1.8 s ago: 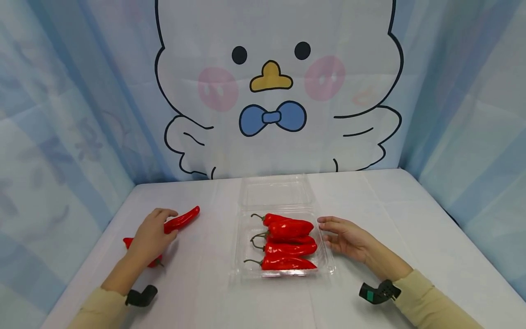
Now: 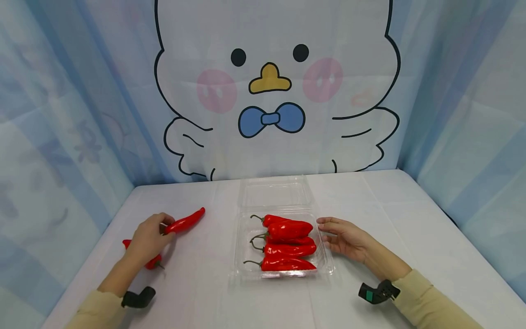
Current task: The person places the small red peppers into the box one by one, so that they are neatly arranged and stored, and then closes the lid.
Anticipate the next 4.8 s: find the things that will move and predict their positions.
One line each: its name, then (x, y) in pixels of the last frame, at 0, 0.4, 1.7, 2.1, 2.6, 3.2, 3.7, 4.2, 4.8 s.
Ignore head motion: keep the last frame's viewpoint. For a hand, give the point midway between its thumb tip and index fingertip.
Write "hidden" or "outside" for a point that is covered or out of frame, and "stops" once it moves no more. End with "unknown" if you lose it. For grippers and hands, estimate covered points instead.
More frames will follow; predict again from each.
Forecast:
long red pepper: (185, 223) (192, 225) (202, 221) (206, 220) (210, 220) (215, 223) (221, 228) (229, 235) (247, 243)
left hand: (178, 228) (184, 227) (189, 217) (192, 216) (196, 216) (201, 219) (206, 223) (214, 230) (233, 237)

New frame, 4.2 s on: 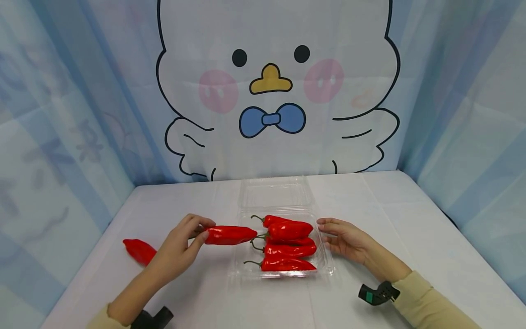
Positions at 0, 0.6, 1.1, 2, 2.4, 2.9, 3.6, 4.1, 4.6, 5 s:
long red pepper: (229, 235) (248, 243) (255, 241) (277, 244) (286, 246) (293, 247) stops
left hand: (215, 230) (233, 237) (240, 235) (261, 238) (270, 241) (277, 244) (272, 244) (261, 246) (240, 243) (230, 246)

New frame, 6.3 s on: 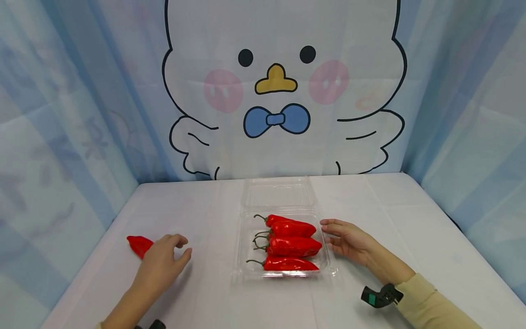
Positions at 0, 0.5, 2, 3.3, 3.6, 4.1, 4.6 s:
plump red pepper: (143, 248) (141, 244) (151, 237) (175, 229) (179, 228) (183, 227) (199, 233)
left hand: (193, 248) (173, 252) (160, 243) (172, 243) (174, 241) (174, 242) (189, 248)

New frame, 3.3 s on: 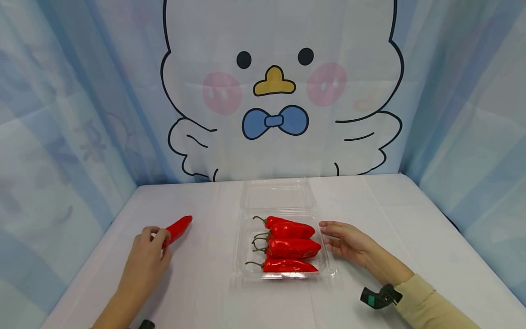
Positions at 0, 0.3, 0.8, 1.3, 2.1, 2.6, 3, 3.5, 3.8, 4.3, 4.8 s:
plump red pepper: (173, 231) (178, 230) (182, 229) (198, 235) (227, 245) (242, 253) (255, 257) (270, 256) (279, 256) (290, 256) (289, 250)
left hand: (171, 245) (173, 244) (173, 245) (188, 250) (213, 255) (227, 260) (239, 262) (254, 259) (264, 259) (277, 259) (252, 227)

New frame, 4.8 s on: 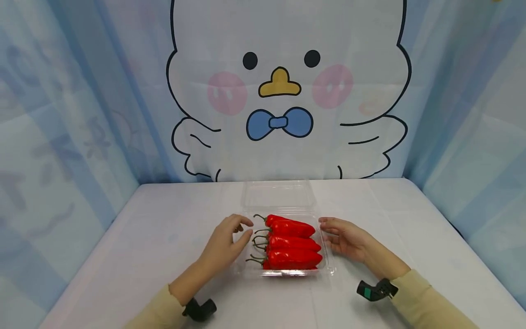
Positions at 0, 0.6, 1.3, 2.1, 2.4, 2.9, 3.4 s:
clear plastic box with hinged lid: (282, 230) (281, 229) (281, 219) (283, 234) stops
left hand: (255, 228) (245, 210) (242, 203) (242, 208) (238, 218) (238, 252) (241, 258)
right hand: (321, 220) (316, 209) (314, 200) (318, 208) (323, 221) (331, 259) (325, 256)

